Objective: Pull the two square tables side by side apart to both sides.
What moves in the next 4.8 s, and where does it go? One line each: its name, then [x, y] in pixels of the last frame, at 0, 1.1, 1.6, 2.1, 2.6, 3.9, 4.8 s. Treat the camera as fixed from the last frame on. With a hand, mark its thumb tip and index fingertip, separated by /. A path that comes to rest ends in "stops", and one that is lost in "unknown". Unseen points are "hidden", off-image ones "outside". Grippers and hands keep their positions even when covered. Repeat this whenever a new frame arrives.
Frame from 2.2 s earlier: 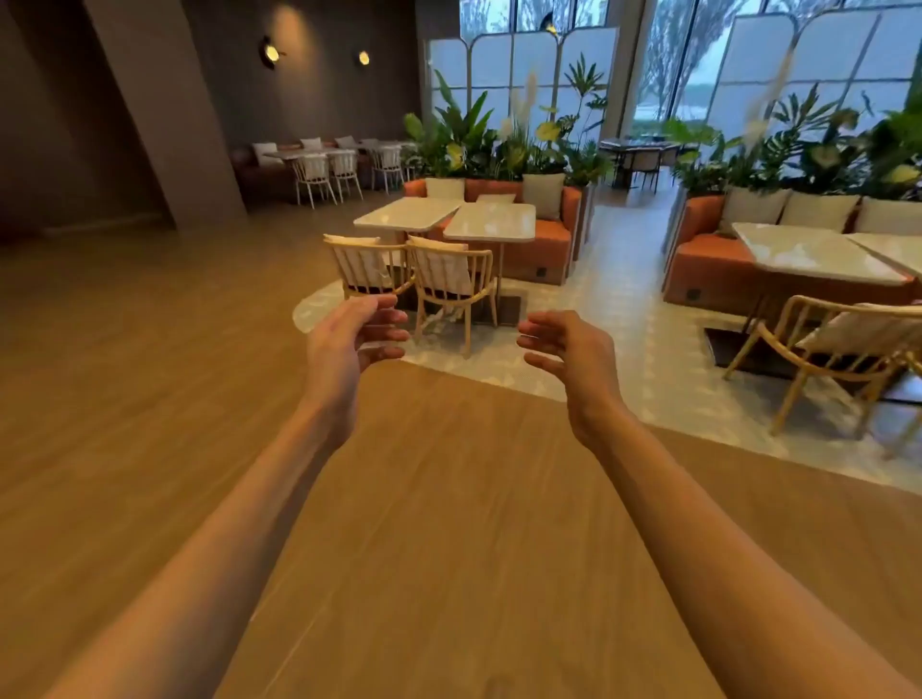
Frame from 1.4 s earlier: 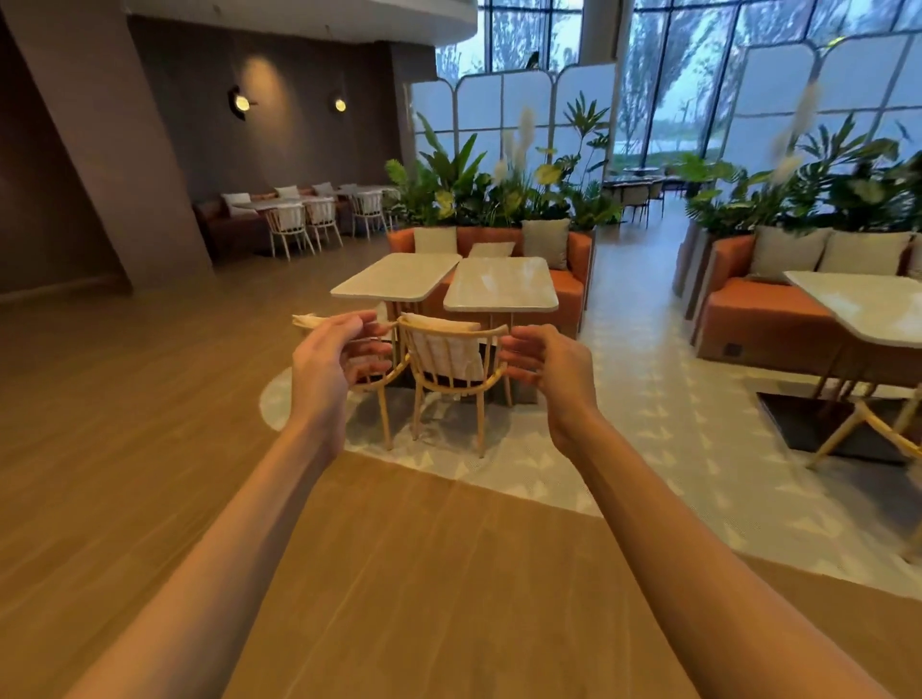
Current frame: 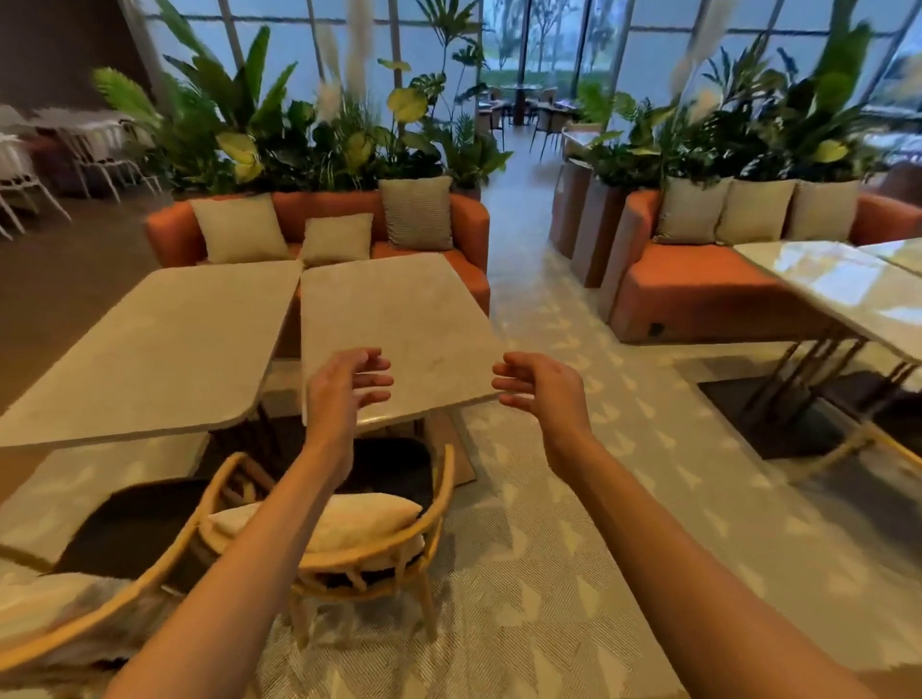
grey marble-top table: [392, 329] [392, 329] [392, 329] [406, 343] [400, 348] [370, 340] [379, 357]
left hand: [358, 356]/[381, 355] [458, 321]/[460, 324] [509, 360]/[503, 372] [496, 357]/[482, 370] [494, 354]/[473, 370] [464, 367]/[447, 382] [404, 188]/[395, 192]
right hand: [513, 359]/[498, 362] [484, 296]/[482, 304] [512, 340]/[498, 343] [495, 354]/[480, 355] [491, 355]/[478, 356] [465, 363]/[453, 365] [406, 197]/[392, 197]

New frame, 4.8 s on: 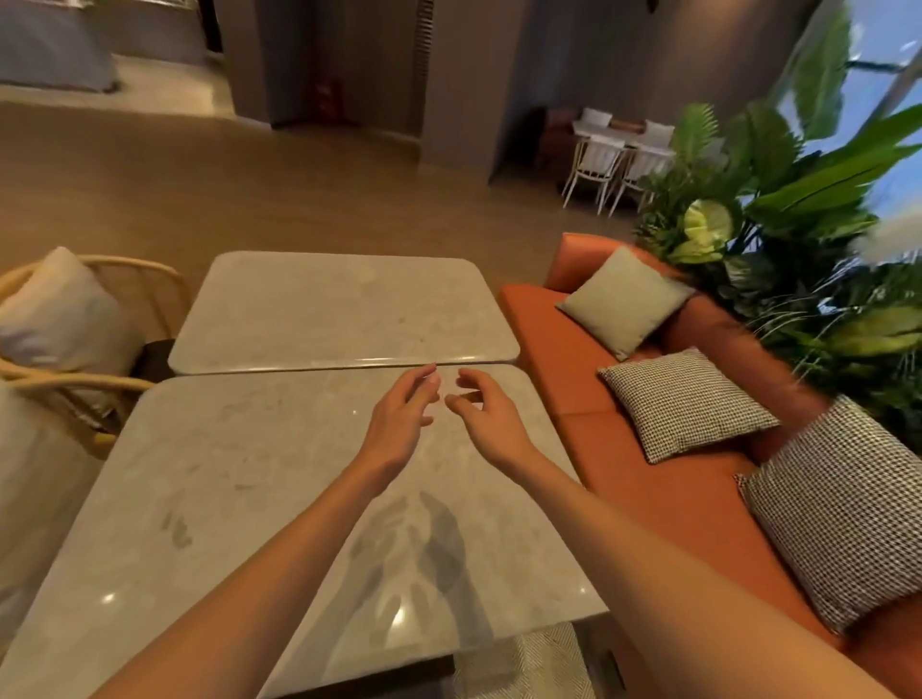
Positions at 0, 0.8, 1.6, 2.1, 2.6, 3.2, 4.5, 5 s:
grey marble-top table: [331, 497] [331, 497] [331, 497] [331, 497] [364, 503] [382, 487] [438, 430] [438, 430]
left hand: [432, 374]/[438, 365] [443, 378]/[447, 378] [464, 483]/[464, 481] [538, 522]/[542, 516] [579, 486]/[589, 472] [572, 478]/[559, 480] [568, 471]/[569, 464] [722, 644]/[692, 633]
right hand: [447, 394]/[457, 372] [477, 352]/[466, 346] [473, 414]/[462, 419] [522, 432]/[531, 439] [530, 410]/[546, 418] [533, 404]/[529, 415] [536, 404]/[546, 402] [605, 511]/[613, 530]

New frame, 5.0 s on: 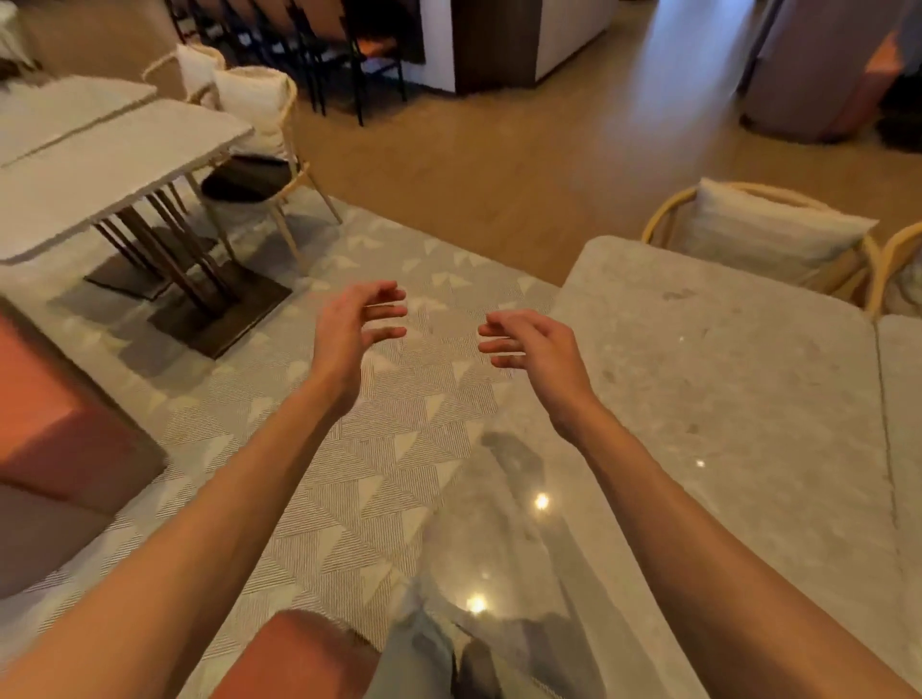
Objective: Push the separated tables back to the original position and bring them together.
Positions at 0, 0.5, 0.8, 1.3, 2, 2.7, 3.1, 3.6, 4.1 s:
left hand: [379, 289]/[399, 289] [150, 155]/[181, 155] [38, 108]/[70, 106] [18, 13]/[41, 8] outside outside outside outside outside
right hand: [500, 315]/[483, 325] [253, 155]/[238, 161] [161, 97]/[144, 103] outside outside outside outside outside outside

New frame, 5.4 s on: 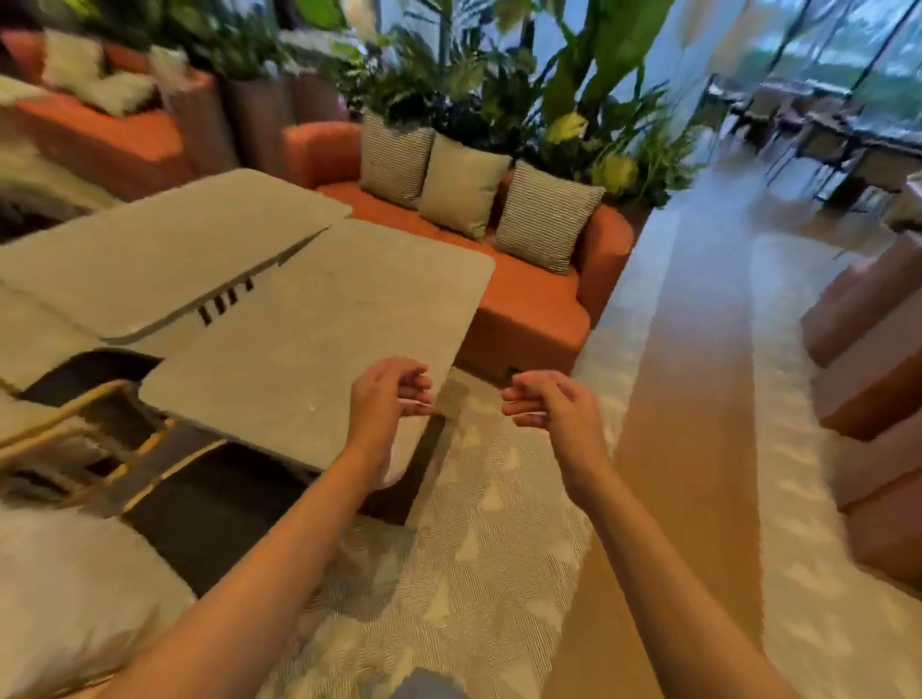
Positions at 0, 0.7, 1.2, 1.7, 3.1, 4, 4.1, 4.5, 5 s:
grey marble-top table: [331, 331] [331, 331] [331, 331] [360, 329] [343, 329] [321, 331] [325, 328] [335, 331] [335, 331]
left hand: [416, 368]/[429, 374] [421, 353]/[426, 355] [415, 407]/[398, 409] [385, 428]/[357, 435] [350, 433]/[325, 435] [310, 433]/[288, 432] [312, 433]/[290, 433] [352, 410]/[337, 408] [436, 230]/[434, 229]
right hand: [528, 382]/[511, 387] [493, 313]/[487, 322] [442, 390]/[430, 390] [398, 403]/[382, 389] [371, 404]/[358, 390] [338, 406]/[330, 391] [339, 406]/[331, 392] [372, 389]/[364, 386] [456, 233]/[446, 239]

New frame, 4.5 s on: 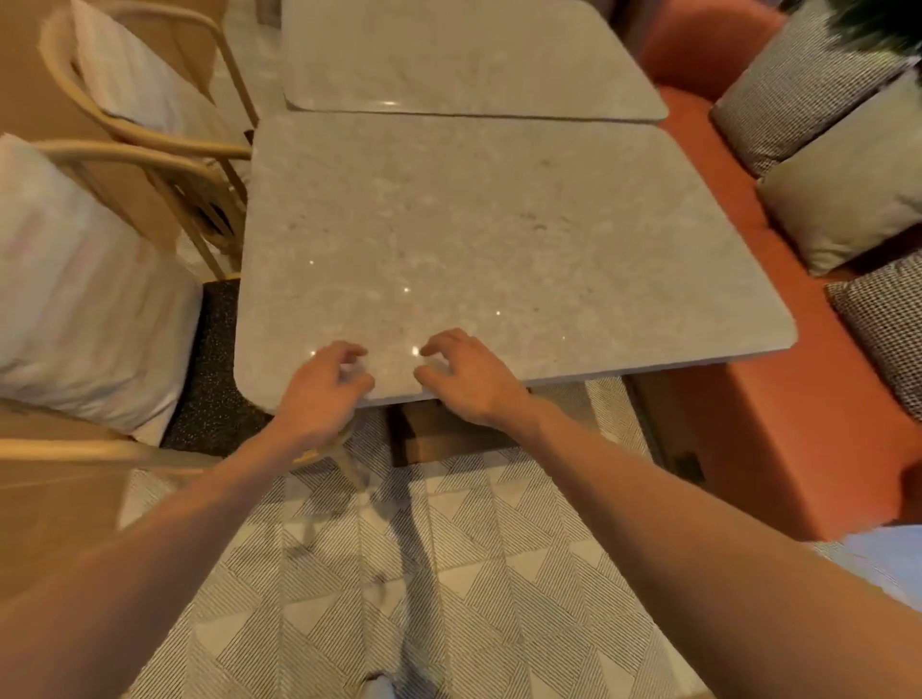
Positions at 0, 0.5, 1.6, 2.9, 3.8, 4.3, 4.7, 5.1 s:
grey marble-top table: [490, 238] [490, 238] [490, 238] [490, 238] [510, 261] [531, 258] [534, 262] [530, 266]
left hand: [368, 371]/[363, 351] [753, 164]/[750, 161] [716, 90]/[708, 98] [725, 284]/[730, 268] [749, 270]/[719, 272] [768, 262]/[736, 264] [774, 251]/[744, 254] [767, 252]/[750, 257]
right hand: [413, 367]/[421, 351] [798, 209]/[759, 209] [785, 76]/[767, 86] [682, 180]/[694, 195] [687, 163]/[675, 182] [704, 163]/[703, 168] [696, 158]/[690, 174] [691, 161]/[700, 171]

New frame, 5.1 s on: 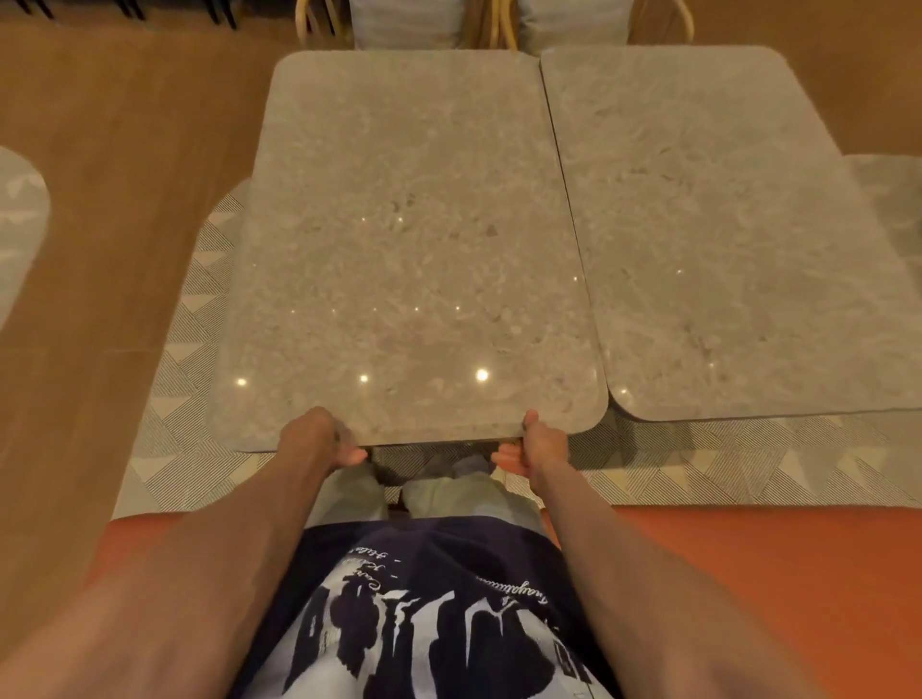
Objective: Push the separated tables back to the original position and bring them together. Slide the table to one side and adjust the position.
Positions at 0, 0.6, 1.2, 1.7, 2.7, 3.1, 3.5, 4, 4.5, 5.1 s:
grey marble-top table: [411, 238] [435, 229] [435, 229] [435, 229] [435, 229] [435, 229] [435, 229] [435, 229] [435, 229] [404, 228]
left hand: [329, 427]/[342, 425] [383, 299]/[395, 309] [261, 192]/[278, 201] [140, 122]/[164, 131] outside outside outside outside outside/[442, 16] [472, 55]/[469, 86]
right hand: [527, 418]/[512, 434] [448, 319]/[441, 332] [336, 198]/[332, 206] [212, 146]/[204, 148] outside outside outside outside/[385, 2] [354, 22]/[356, 53] [369, 67]/[376, 89]

